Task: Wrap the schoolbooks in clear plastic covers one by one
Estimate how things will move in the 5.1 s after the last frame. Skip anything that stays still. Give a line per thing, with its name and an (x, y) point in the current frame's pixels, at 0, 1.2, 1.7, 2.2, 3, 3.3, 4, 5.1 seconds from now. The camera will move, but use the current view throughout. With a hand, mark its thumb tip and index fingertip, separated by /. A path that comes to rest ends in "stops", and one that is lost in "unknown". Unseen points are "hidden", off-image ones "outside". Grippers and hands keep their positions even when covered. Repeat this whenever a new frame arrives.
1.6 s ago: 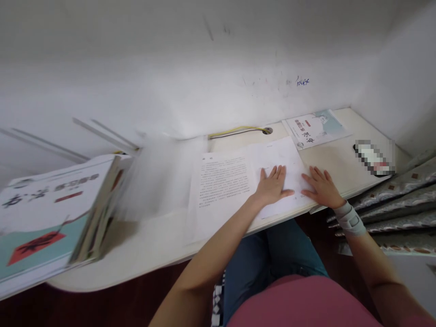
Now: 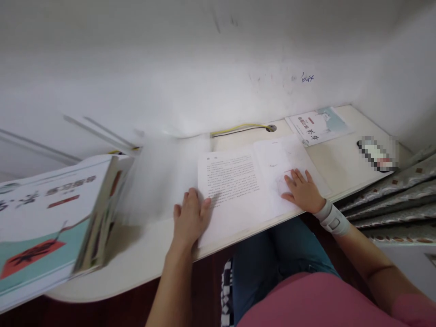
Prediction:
pink history workbook: (255, 186) (261, 186) (262, 183) (263, 180) (293, 177) (294, 178) (289, 176) (285, 176)
clear plastic book cover: (250, 189) (250, 189) (250, 189) (250, 189) (250, 189) (250, 189) (250, 189) (260, 186)
left hand: (207, 200)/(194, 189) (204, 200)/(200, 191) (200, 205)/(203, 203) (210, 207)/(210, 209) (268, 185)/(267, 177) (275, 194)/(265, 183) (276, 194)/(268, 180) (231, 198)/(221, 185)
right hand: (282, 195)/(286, 177) (276, 198)/(278, 179) (259, 217)/(258, 203) (256, 226)/(256, 204) (314, 167)/(308, 154) (314, 170)/(309, 156) (316, 170)/(314, 166) (249, 205)/(246, 192)

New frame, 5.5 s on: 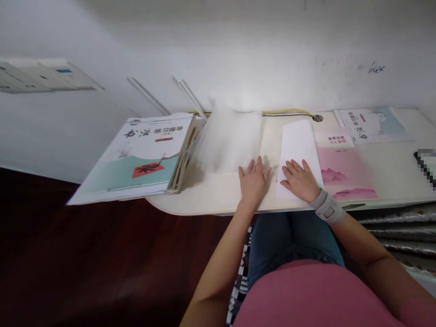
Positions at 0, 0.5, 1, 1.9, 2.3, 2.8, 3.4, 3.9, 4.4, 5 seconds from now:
left hand: (268, 168)/(260, 158) (275, 174)/(264, 161) (272, 177)/(269, 168) (271, 189)/(267, 173) (270, 187)/(267, 174) (273, 190)/(267, 172) (284, 195)/(283, 185) (281, 196)/(282, 187) (281, 196)/(282, 187) (275, 195)/(278, 188)
right hand: (283, 180)/(283, 167) (285, 177)/(286, 164) (283, 190)/(284, 175) (282, 187)/(283, 172) (279, 187)/(281, 173) (278, 198)/(277, 182) (286, 184)/(278, 181) (282, 147)/(269, 145) (287, 133)/(279, 129) (298, 150)/(295, 137)

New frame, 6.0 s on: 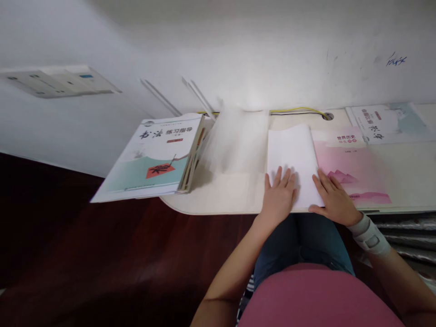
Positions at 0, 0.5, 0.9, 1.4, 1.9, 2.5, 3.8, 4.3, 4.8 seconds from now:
clear plastic book cover: (311, 171) (311, 171) (311, 171) (311, 171) (311, 171) (311, 171) (318, 162) stops
left hand: (294, 189)/(296, 175) (300, 196)/(297, 185) (304, 190)/(303, 176) (290, 187)/(292, 176) (299, 185)/(300, 172) (304, 187)/(299, 175) (312, 171)/(299, 139) (295, 154)/(286, 139) (285, 145)/(282, 145)
right hand: (309, 208)/(313, 175) (311, 205)/(315, 174) (316, 193)/(314, 173) (314, 194)/(314, 174) (312, 194)/(313, 176) (311, 196)/(312, 177) (344, 192)/(340, 189) (358, 165)/(368, 148) (355, 145)/(358, 146)

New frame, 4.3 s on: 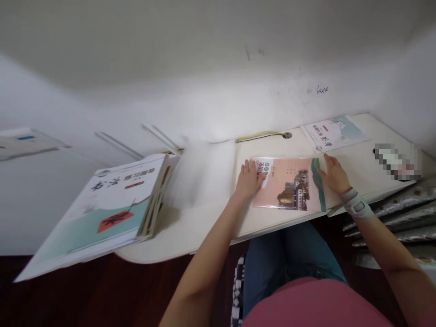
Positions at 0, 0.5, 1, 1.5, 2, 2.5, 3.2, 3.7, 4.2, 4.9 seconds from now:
left hand: (263, 174)/(253, 162) (253, 167)/(251, 168) (246, 159)/(246, 159) (242, 162)/(243, 158) (277, 162)/(272, 158) (282, 168)/(274, 159) (266, 169)/(260, 162) (268, 170)/(264, 162) (267, 171)/(262, 163) (241, 166)/(236, 160)
right hand: (318, 171)/(322, 156) (313, 155)/(317, 155) (311, 145)/(311, 147) (304, 149)/(300, 147) (303, 148)/(298, 146) (289, 148)/(285, 142) (287, 162)/(288, 153) (284, 161)/(285, 152) (277, 169)/(275, 160) (297, 159)/(294, 155)

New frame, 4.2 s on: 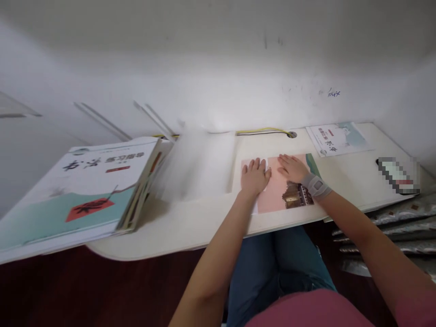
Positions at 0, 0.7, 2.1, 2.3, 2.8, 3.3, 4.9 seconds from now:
pink history workbook: (281, 183) (284, 183) (286, 183) (287, 183) (287, 184) (284, 184) (343, 135)
clear plastic book cover: (281, 183) (284, 183) (286, 183) (287, 183) (287, 184) (284, 184) (343, 135)
left hand: (269, 170)/(264, 160) (243, 162)/(237, 155) (246, 163)/(246, 159) (248, 162)/(247, 159) (248, 163)/(250, 162) (250, 152)/(247, 157) (311, 138)/(310, 129)
right hand: (279, 169)/(278, 159) (300, 161)/(297, 156) (308, 152)/(311, 159) (308, 153)/(310, 148) (296, 167)/(298, 156) (303, 166)/(306, 155) (306, 164)/(304, 163)

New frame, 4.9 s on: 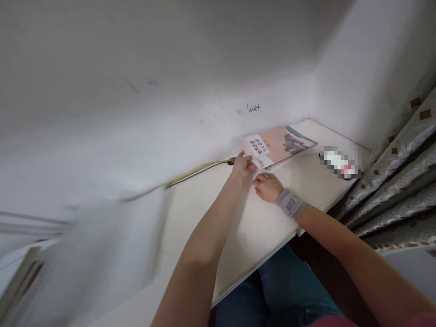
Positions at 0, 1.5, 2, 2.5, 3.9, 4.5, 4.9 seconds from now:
pink history workbook: (278, 145) (272, 153) stops
clear plastic book cover: (278, 145) (272, 153) stops
clear plastic book cover: hidden (89, 283) (153, 225) (190, 243) (184, 261) stops
white and teal calligraphy book: outside outside outside outside outside outside (213, 226)
left hand: (253, 157)/(249, 148) (137, 280)/(144, 279) (105, 300)/(129, 283) outside/(131, 310) outside unknown
right hand: (256, 188)/(255, 187) (258, 191)/(254, 189) (186, 263)/(191, 227) (276, 222)/(260, 216) (272, 229)/(267, 216) stops

